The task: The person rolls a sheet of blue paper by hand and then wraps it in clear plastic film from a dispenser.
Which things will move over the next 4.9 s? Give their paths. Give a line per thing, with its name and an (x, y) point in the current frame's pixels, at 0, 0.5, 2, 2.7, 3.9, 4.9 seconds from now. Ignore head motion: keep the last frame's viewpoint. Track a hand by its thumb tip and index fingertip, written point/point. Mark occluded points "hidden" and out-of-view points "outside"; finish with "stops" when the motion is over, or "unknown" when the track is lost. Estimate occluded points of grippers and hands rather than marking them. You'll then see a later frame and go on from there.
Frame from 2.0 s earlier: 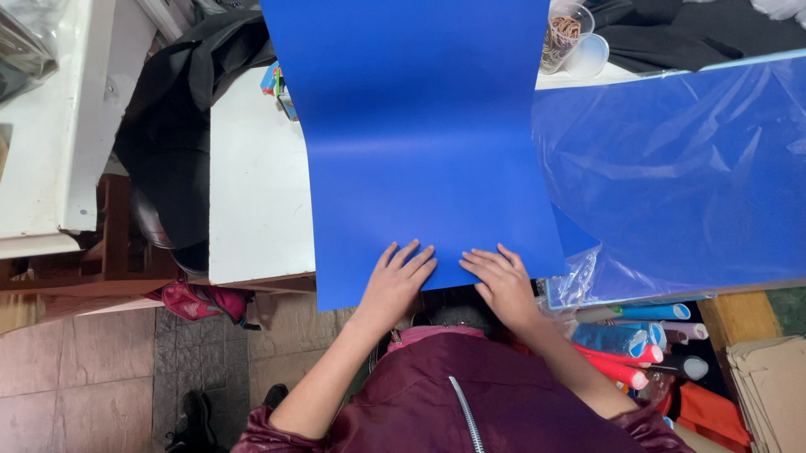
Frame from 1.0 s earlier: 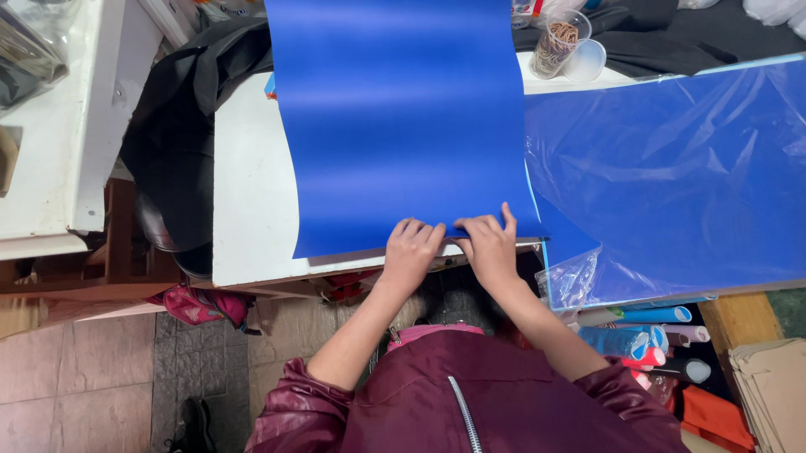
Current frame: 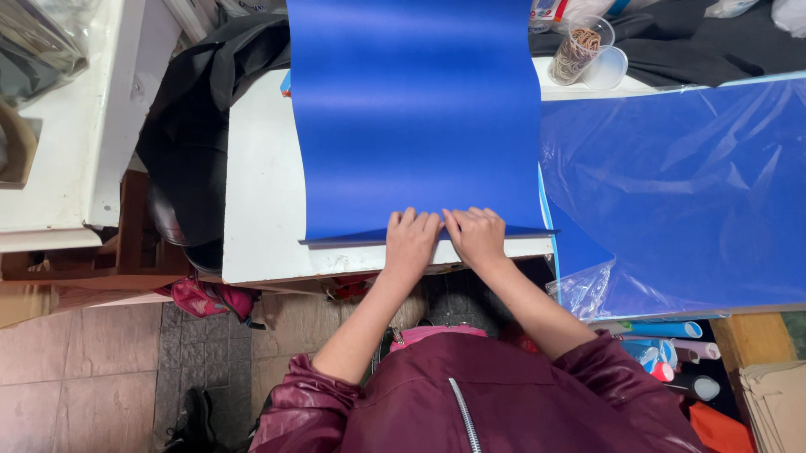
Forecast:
blue paper sheet: (419, 123) (422, 134) (422, 127) (421, 123) (420, 117) (414, 92)
left hand: (446, 223)/(433, 229) (440, 255)/(440, 251) (411, 232)/(411, 226) (374, 215)/(361, 221) (406, 225)/(399, 206) (427, 217)/(411, 195)
right hand: (444, 214)/(457, 229) (457, 257)/(454, 252) (460, 236)/(475, 233) (474, 206)/(489, 213) (456, 211)/(468, 202) (436, 212)/(447, 195)

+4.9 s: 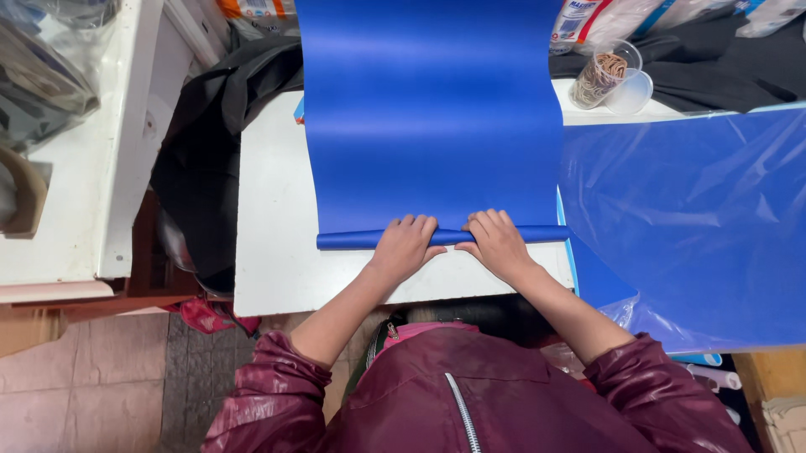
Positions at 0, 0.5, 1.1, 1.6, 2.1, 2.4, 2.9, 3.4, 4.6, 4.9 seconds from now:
blue paper sheet: (433, 123) (438, 133) (432, 130) (422, 119) (428, 118) (419, 120) (432, 113) (420, 120) (407, 129) (405, 109)
left hand: (444, 250)/(428, 227) (445, 250)/(433, 228) (448, 244)/(441, 228) (451, 238)/(437, 229) (439, 239)/(433, 223) (433, 233)/(429, 220) (435, 231)/(428, 215) (428, 227)/(422, 223) (422, 215)/(416, 202) (414, 188)/(417, 183)
right hand: (454, 247)/(466, 228) (454, 231)/(466, 228) (457, 249)/(473, 227) (459, 243)/(470, 220) (455, 238)/(454, 217) (457, 237)/(462, 210) (455, 234)/(470, 212) (469, 224)/(470, 203) (464, 206)/(468, 189) (466, 207)/(467, 192)

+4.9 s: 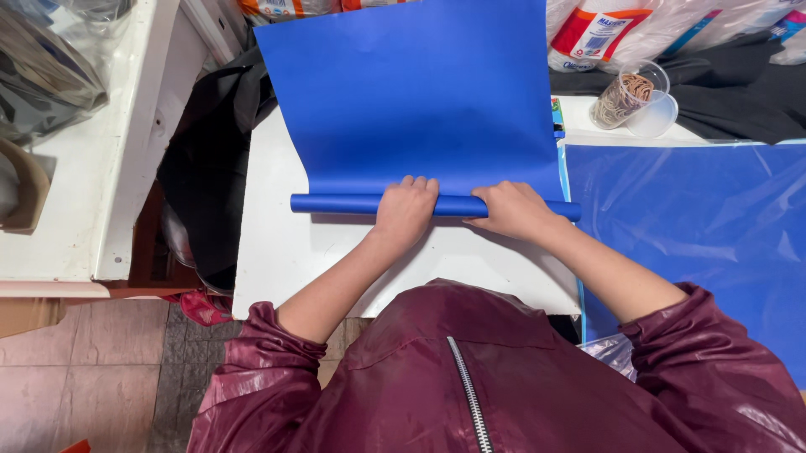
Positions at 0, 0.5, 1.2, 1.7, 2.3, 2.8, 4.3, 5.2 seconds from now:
blue paper sheet: (418, 120) (425, 126) (406, 150) (428, 149) (425, 173) (421, 212) (419, 221) (430, 215)
left hand: (422, 200)/(426, 195) (414, 199)/(416, 196) (414, 225)/(406, 200) (417, 225)/(412, 202) (420, 224)/(412, 207) (433, 249)/(409, 230) (404, 218)/(407, 213) (421, 230)/(412, 211)
right hand: (474, 224)/(477, 208) (468, 227)/(478, 208) (466, 221)/(472, 195) (474, 223)/(475, 195) (478, 217)/(476, 189) (462, 234)/(464, 205) (455, 254)/(456, 218) (464, 248)/(470, 212)

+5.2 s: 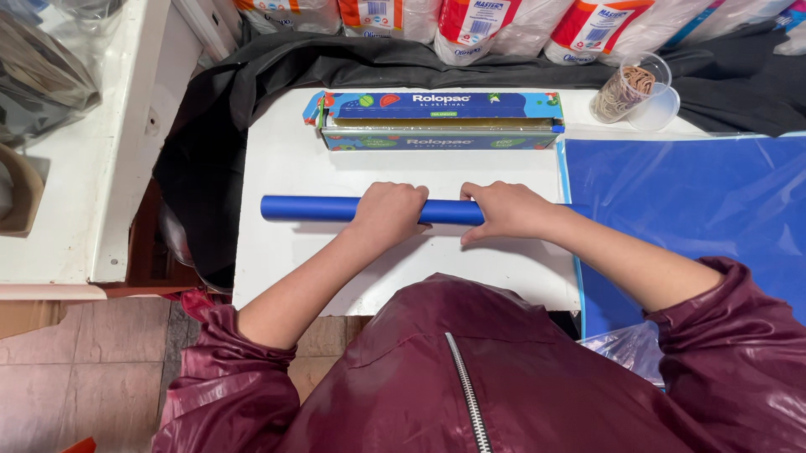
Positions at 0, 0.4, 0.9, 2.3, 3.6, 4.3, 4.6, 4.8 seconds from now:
blue paper sheet: (431, 211) (432, 219) (434, 219) (432, 215) (485, 223) (630, 195) (633, 210) (621, 208)
left hand: (422, 226)/(413, 207) (424, 234)/(418, 212) (434, 239)/(418, 220) (418, 231)/(412, 226) (393, 226)/(398, 216) (491, 131)/(519, 113) (566, 140)/(569, 127) (559, 129)/(560, 127)
right hand: (466, 245)/(471, 208) (458, 252)/(471, 217) (457, 239)/(465, 209) (577, 140)/(550, 101) (510, 232)/(498, 198) (609, 203)/(613, 204) (610, 212)/(620, 222) (602, 214)/(610, 222)

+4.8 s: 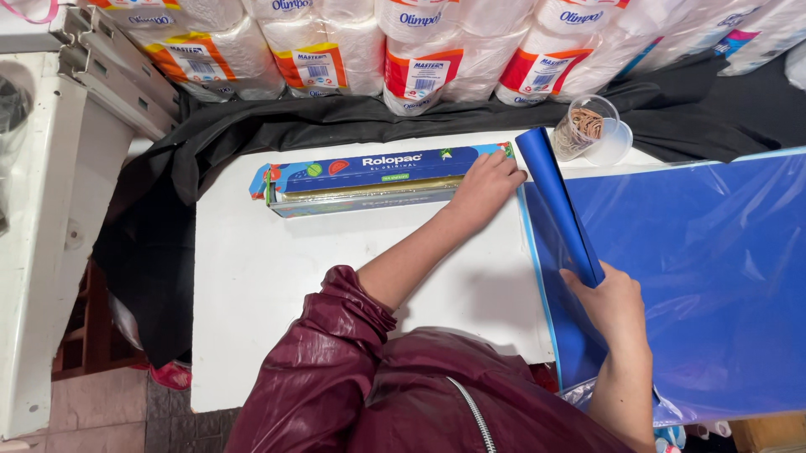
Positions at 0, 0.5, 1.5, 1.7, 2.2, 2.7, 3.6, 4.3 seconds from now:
blue paper sheet: (584, 264) (581, 264) (575, 264) (562, 260) (559, 242) (555, 224) (515, 173) (521, 161)
left hand: (516, 182)/(516, 181) (505, 186)/(507, 179) (449, 193)/(445, 184) (393, 196)/(390, 189) (307, 203)/(312, 199) (266, 211)/(269, 203) (294, 202)/(283, 199) (292, 203)/(273, 194)
right hand: (566, 272)/(575, 278) (555, 270)/(569, 281) (549, 266)/(567, 281) (538, 263)/(555, 265) (533, 249)/(551, 254) (537, 233)/(550, 245) (500, 179)/(519, 182) (505, 177)/(518, 174)

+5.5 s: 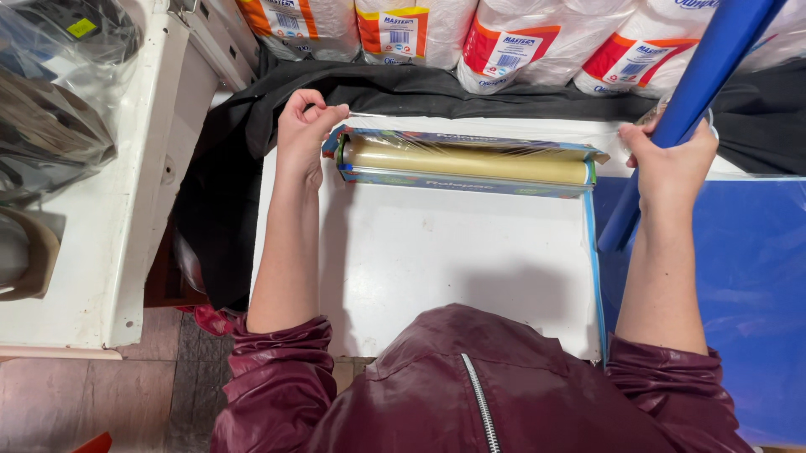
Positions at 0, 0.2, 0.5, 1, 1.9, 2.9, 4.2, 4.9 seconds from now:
blue paper sheet: (684, 113) (700, 108) (725, 83) (751, 187) (588, 286) (684, 268) (495, 245) (490, 249)
clear plastic film: (479, 130) (482, 117) (488, 103) (499, 165) (458, 235) (461, 225) stops
left hand: (347, 109)/(321, 110) (341, 89)/(313, 89) (331, 48)/(301, 49) (322, 149)/(294, 148) (346, 291)/(339, 289) (299, 258)/(305, 256) (309, 238)/(298, 217) (422, 253)/(428, 232)
right hand: (622, 124)/(654, 124) (646, 102)/(679, 109) (678, 57)/(713, 70) (698, 149)/(742, 171) (566, 300)/(579, 305) (637, 280)/(641, 294) (491, 259)/(499, 238) (472, 261)/(474, 232)

